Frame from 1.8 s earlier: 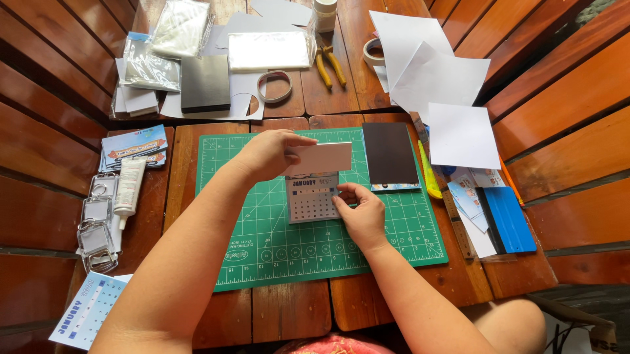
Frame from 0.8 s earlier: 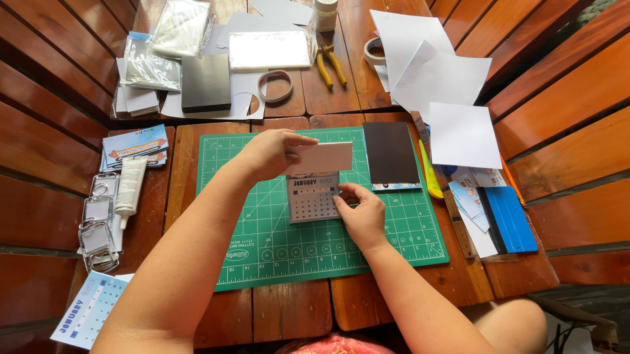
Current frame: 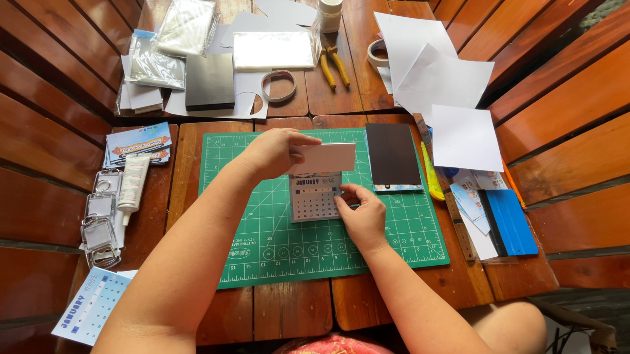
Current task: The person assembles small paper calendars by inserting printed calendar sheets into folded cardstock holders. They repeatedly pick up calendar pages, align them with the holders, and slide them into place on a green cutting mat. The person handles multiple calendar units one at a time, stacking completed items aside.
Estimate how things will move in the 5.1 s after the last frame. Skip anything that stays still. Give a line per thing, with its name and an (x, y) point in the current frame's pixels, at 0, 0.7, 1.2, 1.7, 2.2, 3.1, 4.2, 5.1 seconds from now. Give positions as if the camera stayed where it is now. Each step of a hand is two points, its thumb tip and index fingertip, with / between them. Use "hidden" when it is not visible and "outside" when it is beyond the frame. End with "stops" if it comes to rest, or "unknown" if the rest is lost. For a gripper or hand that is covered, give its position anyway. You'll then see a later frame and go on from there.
white rectangular cardstock block: (324, 158) (323, 158) (310, 161) (303, 161) stops
left hand: (301, 161)/(318, 143) (301, 160)/(315, 143) (294, 163)/(304, 144) (307, 204)/(308, 186) (307, 213)/(308, 188) (295, 209)/(293, 184) (304, 211)/(308, 186) (314, 207)/(320, 185)
right hand: (335, 199)/(340, 187) (367, 181)/(367, 175) (354, 189)/(356, 184) (325, 195)/(320, 181) (326, 201)/(321, 183) (306, 206)/(302, 182) (313, 208)/(309, 184) (333, 204)/(327, 182)

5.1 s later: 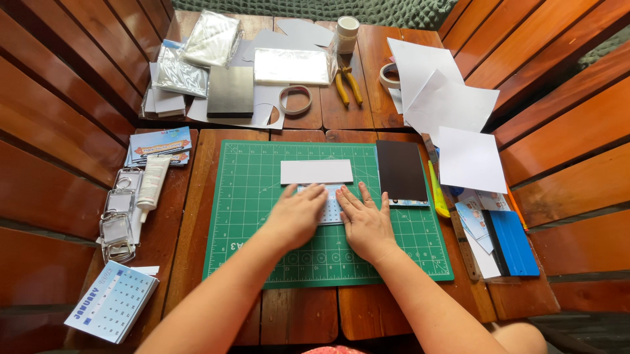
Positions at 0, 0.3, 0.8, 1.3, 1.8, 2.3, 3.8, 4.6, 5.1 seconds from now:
white rectangular cardstock block: (317, 172) (317, 172) (317, 172) (317, 172) (317, 172) (317, 172) (378, 132) (396, 187) (393, 204)
January calendar pad: (326, 205) (326, 203) (321, 200) (322, 204) (322, 204) (320, 205) (366, 151) hidden hidden
blue backing card with dark magnetic back: (322, 184) (322, 184) (322, 184) (322, 184) (322, 184) (321, 185) (369, 148) (400, 164) (400, 171)
left hand: (323, 216)/(329, 194) (328, 214)/(322, 189) (310, 219)/(309, 193) (309, 220)/(310, 193) (295, 217)/(298, 186) (303, 223)/(310, 202) (303, 218)/(300, 194) (300, 216)/(299, 200) (301, 216)/(299, 203)
right hand: (341, 214)/(337, 192) (340, 214)/(336, 192) (311, 213)/(308, 191) (338, 213)/(334, 189) (346, 213)/(344, 188) (339, 215)/(336, 199) (392, 138)/(390, 135) (410, 189)/(394, 177) (411, 203)/(398, 196)

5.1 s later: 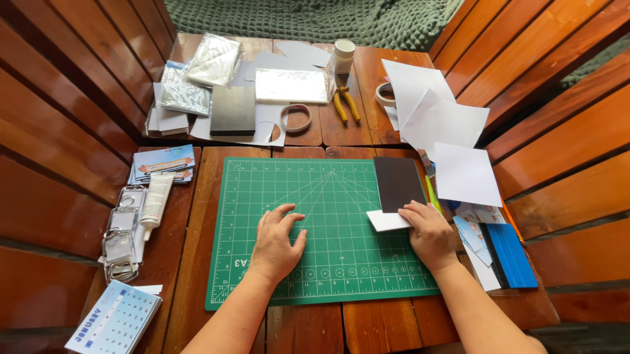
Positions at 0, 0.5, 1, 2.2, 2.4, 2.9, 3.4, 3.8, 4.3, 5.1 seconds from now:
white rectangular cardstock block: (394, 219) (377, 239) (376, 237) (373, 237) (372, 238) (361, 206) (340, 202) (321, 201) (313, 192) (314, 193)
blue backing card with dark magnetic back: (232, 108) (232, 108) (236, 100) (244, 95) (282, 129) (313, 215) (315, 241) (312, 244) (304, 235) (304, 235)
left hand: (304, 233)/(303, 219) (300, 214)/(298, 206) (267, 123)/(233, 116) (233, 122)/(239, 121) (252, 145)/(257, 135) (294, 214)/(296, 209) (297, 231)/(296, 227) (313, 258)/(301, 238) (241, 267)/(222, 245) (148, 324)/(94, 281)
right hand: (411, 218)/(399, 212) (393, 241)/(386, 233) (386, 241)/(385, 231) (384, 241)/(381, 234) (387, 240)/(382, 236) (370, 218)/(373, 204) (353, 208)/(348, 197) (331, 203)/(329, 191) (321, 190)/(315, 180) (350, 224)/(348, 215)

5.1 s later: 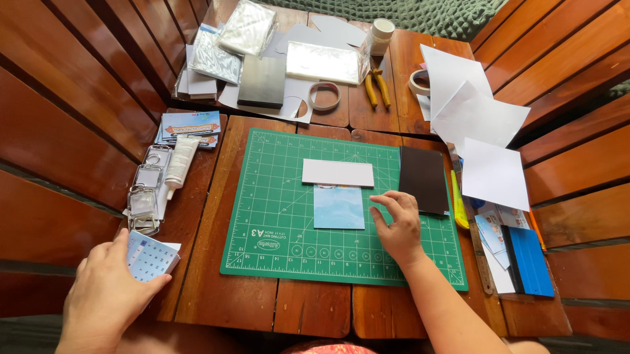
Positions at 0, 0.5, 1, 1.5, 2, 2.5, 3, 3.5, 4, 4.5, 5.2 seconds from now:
January calendar pad: (146, 259) (171, 271) (187, 276) (353, 225) (351, 218) (361, 211) stops
left hand: (169, 277)/(122, 229) (164, 262)/(153, 234) (193, 260)/(192, 256) (321, 231)/(332, 236) (351, 192)/(350, 190) (361, 190)/(363, 185) (361, 189)/(363, 186) (357, 189)/(362, 188) (358, 188)/(362, 188) (353, 187)/(357, 184) (354, 187)/(356, 186)
right hand: (373, 208)/(372, 199) (377, 213)/(382, 202) (376, 212)/(378, 205) (359, 203)/(347, 192) (356, 203)/(356, 193) (362, 193)/(362, 185) (362, 194)/(362, 185) (362, 193)/(362, 184) (361, 193)/(361, 184) stops

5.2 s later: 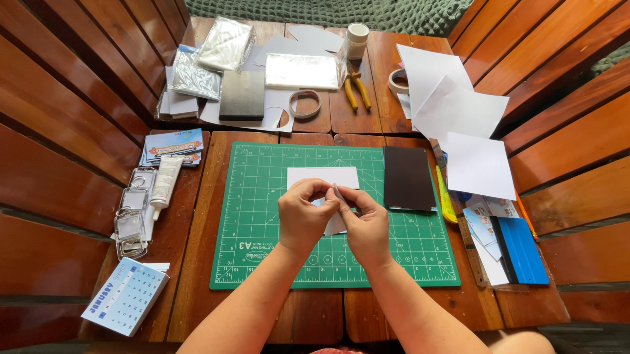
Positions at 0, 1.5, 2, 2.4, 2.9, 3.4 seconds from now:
left hand: (331, 192)/(332, 191) (334, 189)/(336, 186) (334, 189)/(336, 185) (332, 189)/(333, 186) (326, 189)/(328, 188) (294, 188)/(298, 183)
right hand: (335, 198)/(335, 188) (336, 197)/(335, 185) (336, 198)/(336, 185) (335, 197)/(334, 185) (335, 196)/(335, 184) (352, 191)/(351, 183)

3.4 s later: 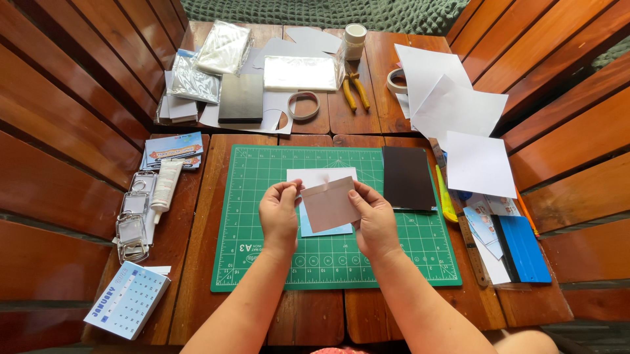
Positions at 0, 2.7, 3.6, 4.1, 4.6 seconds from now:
blue backing card with dark magnetic back: (320, 227) (320, 227) (320, 227) (328, 218) (333, 216)
January calendar pad: (330, 205) (315, 218) (396, 282) (417, 272) (400, 263)
left hand: (294, 188)/(297, 184) (308, 218)/(318, 194) (317, 191)/(313, 166) (311, 203)/(307, 172) (309, 186)/(313, 166)
right hand: (352, 191)/(351, 183) (568, 332)/(554, 299) (422, 286)/(416, 275) (443, 283)/(438, 270) (422, 272)/(425, 260)

